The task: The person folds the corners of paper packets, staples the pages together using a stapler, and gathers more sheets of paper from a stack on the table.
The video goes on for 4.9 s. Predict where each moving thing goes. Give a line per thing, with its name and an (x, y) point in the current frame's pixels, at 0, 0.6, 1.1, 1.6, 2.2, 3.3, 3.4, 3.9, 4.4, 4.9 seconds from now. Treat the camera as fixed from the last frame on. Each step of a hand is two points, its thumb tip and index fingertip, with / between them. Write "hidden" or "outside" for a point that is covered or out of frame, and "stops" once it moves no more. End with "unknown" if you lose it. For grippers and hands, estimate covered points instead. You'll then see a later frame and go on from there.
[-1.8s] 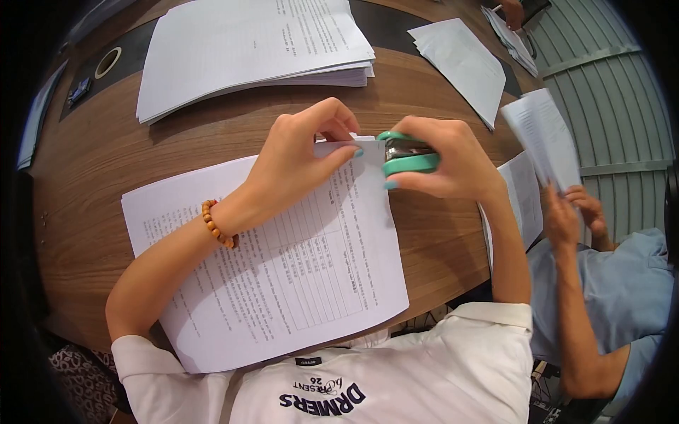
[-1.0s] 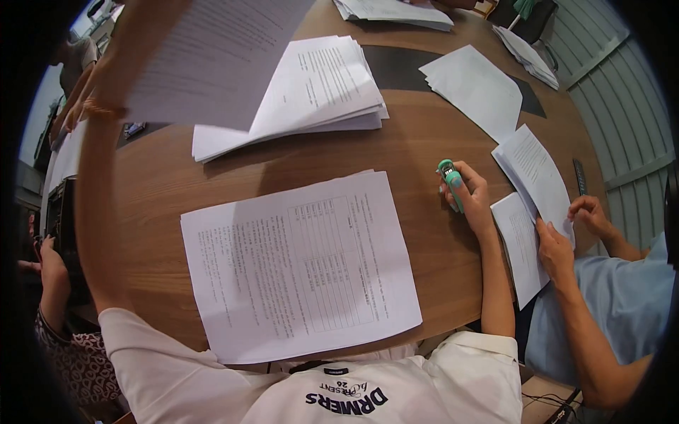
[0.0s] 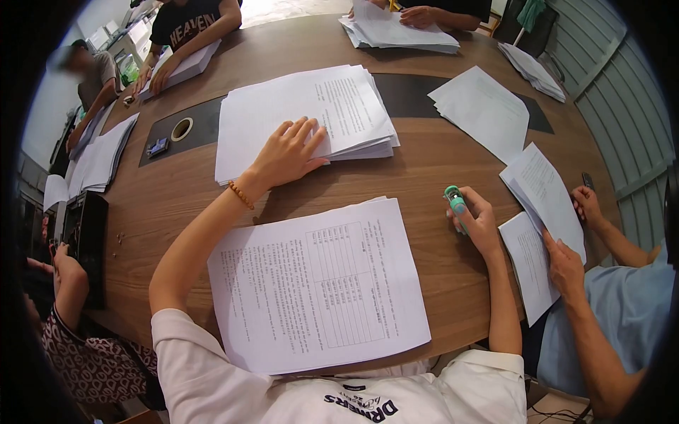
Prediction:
left hand: (323, 160)/(321, 130) (353, 200)/(354, 175) (360, 218)/(370, 201) (361, 218)/(369, 201) (361, 218)/(370, 201) (365, 217)/(369, 203) (369, 216)/(369, 201) (368, 219)/(369, 203) (367, 219)/(372, 201) (365, 220)/(377, 200)
right hand: (453, 204)/(449, 201) (433, 208)/(452, 188) (407, 217)/(401, 201) (402, 214)/(397, 191) (392, 215)/(390, 196) (394, 233)/(392, 205) (394, 233)/(394, 202) (398, 232)/(400, 201) stops

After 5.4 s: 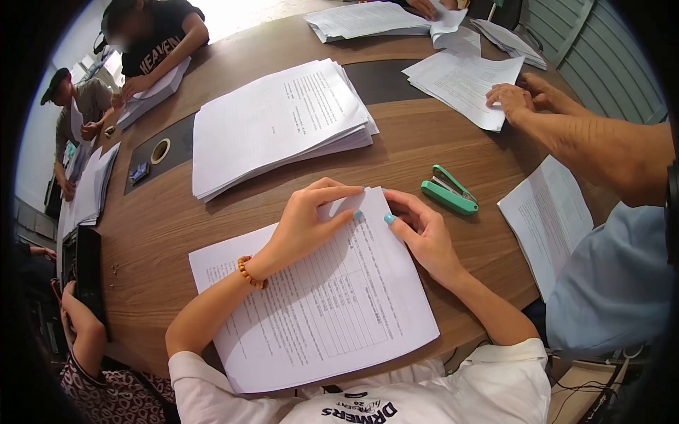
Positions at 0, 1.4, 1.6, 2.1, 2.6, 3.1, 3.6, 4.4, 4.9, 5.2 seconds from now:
left hand: (348, 218)/(361, 193) (346, 227)/(361, 193) (346, 227)/(361, 192) (344, 222)/(345, 206) (344, 228)/(341, 223) (339, 230)/(352, 228) (347, 227)/(357, 216) (346, 230)/(351, 221) stops
right hand: (388, 220)/(383, 194) (382, 231)/(384, 187) (376, 241)/(381, 197) (378, 239)/(374, 202) (381, 243)/(375, 204) (385, 240)/(380, 195) stops

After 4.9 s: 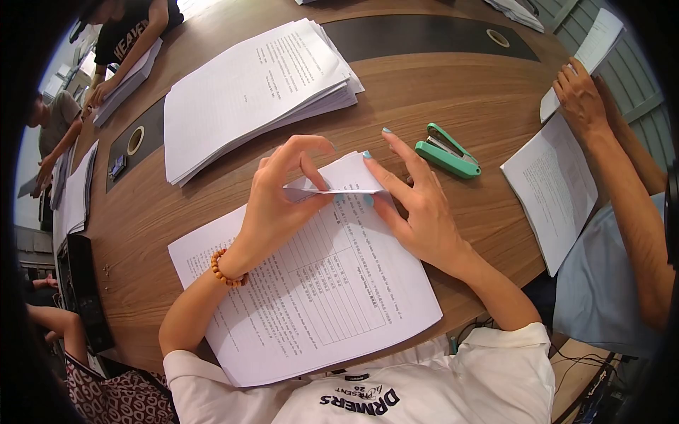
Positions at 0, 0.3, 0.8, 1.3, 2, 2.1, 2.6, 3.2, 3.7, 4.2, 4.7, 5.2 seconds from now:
green stapler: (449, 153) (449, 153) (449, 153) (449, 153) (449, 153) (449, 153) (449, 153) (449, 153) (411, 140) (390, 155) (383, 155) (382, 149)
printed paper packet: (308, 280) (308, 280) (303, 284) (299, 301) (312, 285) (315, 283) (315, 282) (310, 284) (287, 286) stops
left hand: (333, 199)/(335, 189) (328, 201)/(334, 191) (324, 206)/(310, 141) (300, 242)/(293, 241) (324, 189)/(350, 143) (324, 182)/(349, 142) (330, 181)/(347, 141) (326, 172)/(347, 146) (328, 173)/(346, 147) stops
right hand: (377, 204)/(369, 164) (379, 207)/(368, 171) (378, 211)/(369, 202) (372, 287)/(357, 287) (370, 179)/(370, 152) (371, 181)/(372, 148) (376, 186)/(376, 149) (413, 147)/(433, 114) (399, 162)/(399, 123) (384, 185)/(391, 150) (375, 181)/(391, 153) (370, 170)/(388, 147)

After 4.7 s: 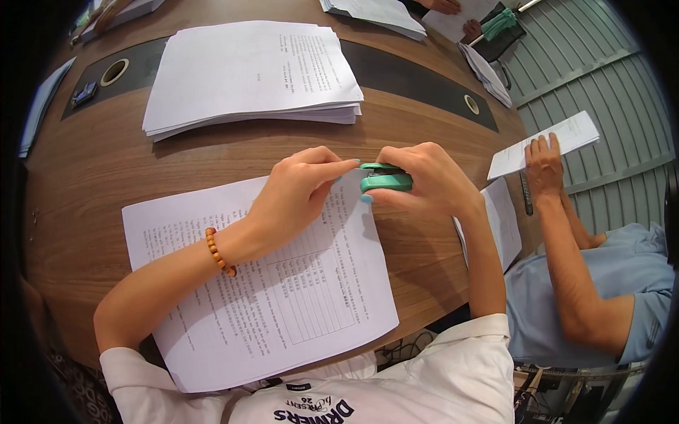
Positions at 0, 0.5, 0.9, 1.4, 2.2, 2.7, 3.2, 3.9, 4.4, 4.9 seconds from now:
green stapler: (385, 178) (381, 172) (421, 175) (423, 174) (419, 172) (405, 178) (416, 180) stops
printed paper packet: (255, 73) (255, 73) (255, 73) (258, 67) (264, 65) (268, 69) (268, 69) hidden hidden hidden
printed paper packet: (265, 282) (270, 280) (283, 275) outside (270, 63) (268, 69) (268, 69) hidden hidden hidden
left hand: (334, 181)/(356, 168) (334, 180)/(356, 165) (280, 203)/(287, 172) unknown
right hand: (373, 198)/(391, 178) (367, 187)/(384, 172) (424, 167)/(410, 167) (429, 167)/(413, 165) (406, 175)/(412, 164) (403, 170)/(410, 157) (380, 192)/(368, 177) (376, 195)/(367, 175) (353, 223)/(367, 180) (355, 220)/(365, 185)

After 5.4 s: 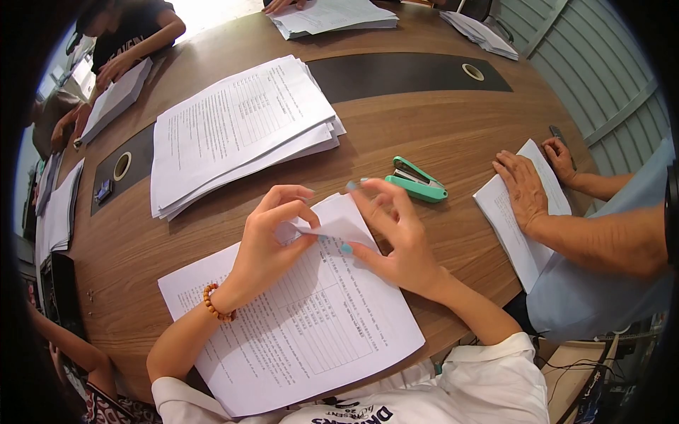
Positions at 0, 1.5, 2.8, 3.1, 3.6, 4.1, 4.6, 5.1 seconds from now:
left hand: (312, 237)/(312, 225) (304, 245)/(317, 238) (313, 243)/(319, 231) (312, 244)/(322, 239) (309, 240)/(316, 232) (309, 244)/(316, 240) (302, 244)/(316, 238) (305, 238)/(317, 200)
right hand: (351, 243)/(344, 207) (355, 248)/(345, 214) (355, 242)/(355, 200) (356, 244)/(347, 208) (356, 241)/(355, 204) (360, 241)/(352, 204) (360, 241)/(353, 218) (367, 233)/(364, 195)

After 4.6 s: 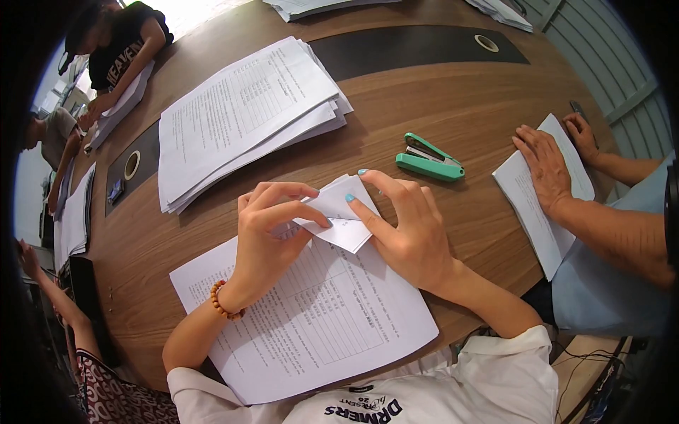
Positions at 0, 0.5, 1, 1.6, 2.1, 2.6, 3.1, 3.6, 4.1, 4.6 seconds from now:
left hand: (308, 231)/(322, 225) (311, 224)/(321, 185) (320, 196)/(332, 175) (333, 195)/(350, 169) (334, 196)/(351, 173) (333, 198)/(349, 171) (330, 194)/(348, 169) (333, 191)/(347, 162) (334, 190)/(343, 171) (334, 195)/(347, 174)
right hand: (369, 226)/(359, 202) (375, 218)/(370, 177) (377, 211)/(369, 175) (370, 200)/(362, 172) (367, 197)/(362, 178) (368, 201)/(368, 176) (371, 205)/(368, 175) (372, 201)/(366, 174) (369, 195)/(365, 175) (410, 167)/(422, 134)

